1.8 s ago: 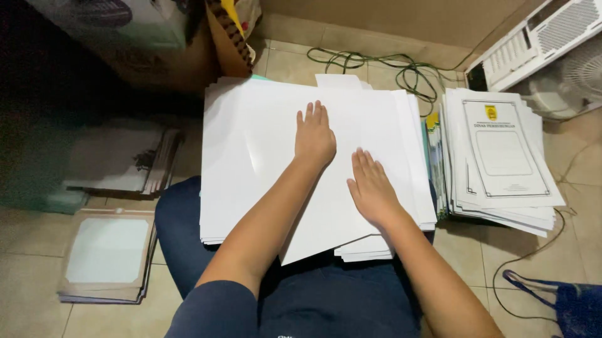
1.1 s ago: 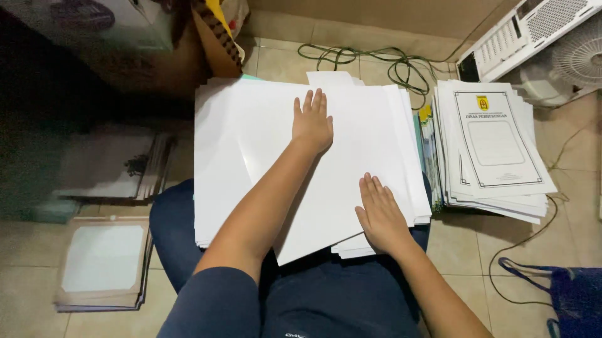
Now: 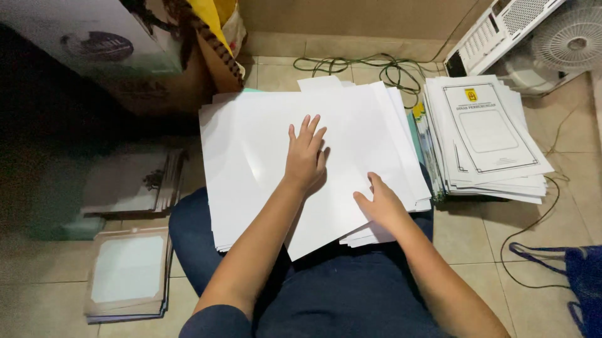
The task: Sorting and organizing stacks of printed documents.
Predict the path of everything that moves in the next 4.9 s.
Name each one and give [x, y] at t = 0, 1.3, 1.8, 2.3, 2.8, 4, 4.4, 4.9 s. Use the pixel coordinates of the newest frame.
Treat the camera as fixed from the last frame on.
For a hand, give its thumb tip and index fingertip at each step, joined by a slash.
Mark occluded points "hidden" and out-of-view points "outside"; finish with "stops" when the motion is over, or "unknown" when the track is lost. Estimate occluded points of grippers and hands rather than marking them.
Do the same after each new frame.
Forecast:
white printed folder with yellow logo: [309, 177] [475, 125] [492, 140] stops
white printed folder with yellow logo: hidden [321, 163] [321, 163] [311, 158] [339, 164] [301, 165] [304, 167] [305, 174]
left hand: [321, 151]/[323, 130] [339, 308]/[324, 303] [329, 202]/[323, 197] [319, 201]/[315, 180] [310, 198]/[318, 196] [322, 134]/[315, 112] [324, 132]/[314, 109] [320, 128]/[315, 110]
right hand: [355, 192]/[372, 172] [487, 183]/[487, 171] [485, 195]/[495, 196] [397, 184]/[411, 171] [452, 181]/[435, 162] [354, 175]/[345, 155] [344, 165]/[341, 142] [322, 126]/[326, 103]

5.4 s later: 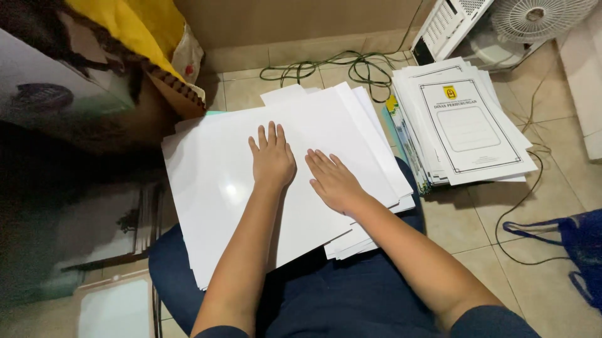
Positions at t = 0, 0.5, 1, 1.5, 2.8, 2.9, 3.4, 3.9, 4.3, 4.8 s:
left hand: [287, 145]/[277, 126] [283, 148]/[274, 128] [283, 146]/[273, 127] [282, 146]/[273, 127] [296, 142]/[293, 124] [290, 146]/[289, 126] [285, 147]/[276, 127] [283, 145]/[275, 127] [296, 145]/[293, 121] [283, 131]/[273, 113]
right hand: [312, 181]/[309, 156] [293, 142]/[294, 119] [302, 158]/[301, 133] [304, 169]/[302, 143] [322, 203]/[323, 173] [311, 179]/[312, 152] [317, 189]/[319, 161] [281, 124]/[280, 102] [328, 211]/[324, 183] [292, 141]/[289, 118]

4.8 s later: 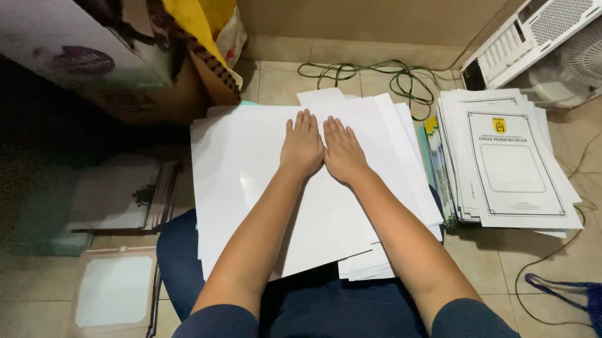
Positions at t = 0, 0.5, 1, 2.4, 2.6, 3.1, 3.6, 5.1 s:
left hand: [318, 136]/[311, 115] [311, 138]/[305, 113] [315, 138]/[306, 114] [305, 142]/[296, 119] [305, 142]/[296, 120] [330, 148]/[328, 131] [331, 147]/[323, 123] [315, 171]/[323, 149]
right hand: [325, 148]/[327, 124] [348, 212]/[350, 184] [328, 153]/[334, 128] [340, 197]/[344, 169] [317, 135]/[322, 112] [342, 218]/[348, 189] [345, 220]/[352, 189] [345, 217]/[347, 209]

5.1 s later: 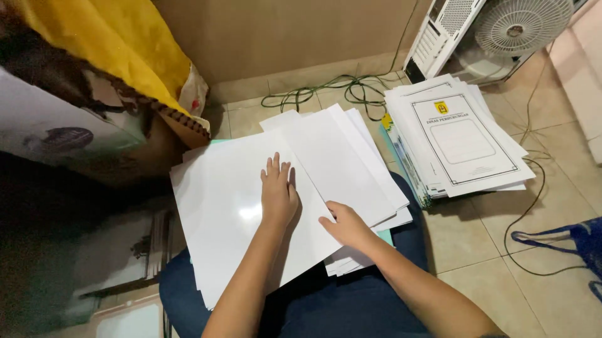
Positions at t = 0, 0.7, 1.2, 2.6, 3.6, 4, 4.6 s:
white printed folder with yellow logo: [280, 208] [298, 195] [461, 115] [451, 142] stops
white printed folder with yellow logo: hidden hidden [292, 196] [288, 196] [282, 199] [278, 194] [280, 213]
left hand: [286, 185]/[288, 164] [306, 223]/[316, 225] [352, 210]/[335, 181] [355, 252]/[341, 212] [323, 218]/[330, 198] [275, 236]/[282, 244] [254, 275]/[251, 283]
right hand: [321, 219]/[322, 212] [377, 240]/[369, 230] [469, 164]/[471, 155] [378, 217]/[389, 203] [335, 240]/[332, 200] [409, 213]/[408, 187] [317, 224]/[314, 199]

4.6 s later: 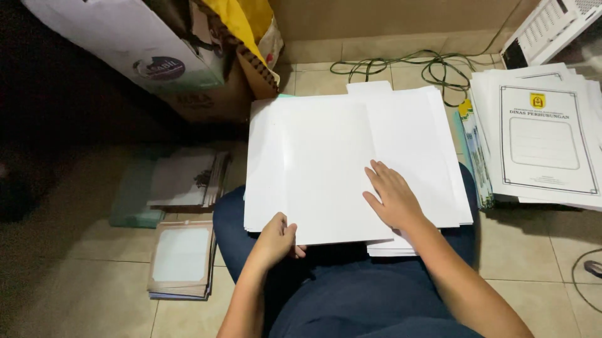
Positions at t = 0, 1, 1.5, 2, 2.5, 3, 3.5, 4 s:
left hand: [296, 224]/[292, 231] [355, 132]/[348, 112] [350, 134]/[348, 113] [349, 136]/[346, 114] [347, 133]/[344, 113] [346, 137]/[343, 117] [347, 131]/[342, 117] [345, 136]/[341, 116]
right hand: [365, 192]/[367, 168] [365, 180]/[376, 154] [353, 113]/[356, 93] [372, 197]/[377, 169] [351, 117]/[366, 97] [367, 190]/[373, 162] [350, 124]/[358, 102] [365, 182]/[371, 155]

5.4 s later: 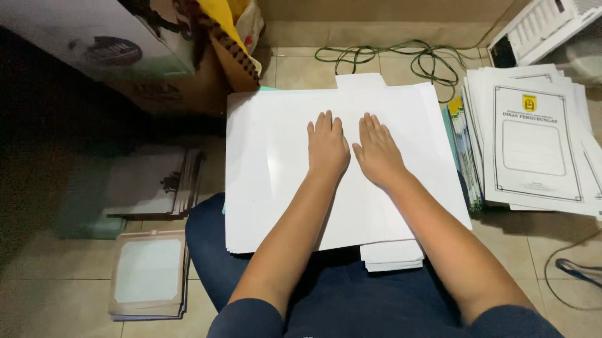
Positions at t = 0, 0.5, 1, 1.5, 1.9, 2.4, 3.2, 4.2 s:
left hand: [340, 136]/[336, 120] [355, 125]/[352, 102] [346, 127]/[341, 112] [336, 136]/[332, 110] [345, 132]/[331, 110] [338, 119]/[332, 96] [337, 119]/[331, 99] [370, 200]/[362, 172]
right hand: [355, 144]/[364, 120] [371, 224]/[379, 192] [347, 123]/[356, 98] [354, 160]/[358, 132] [350, 133]/[359, 107] [368, 203]/[376, 172] [370, 224]/[375, 192] [382, 201]/[377, 175]

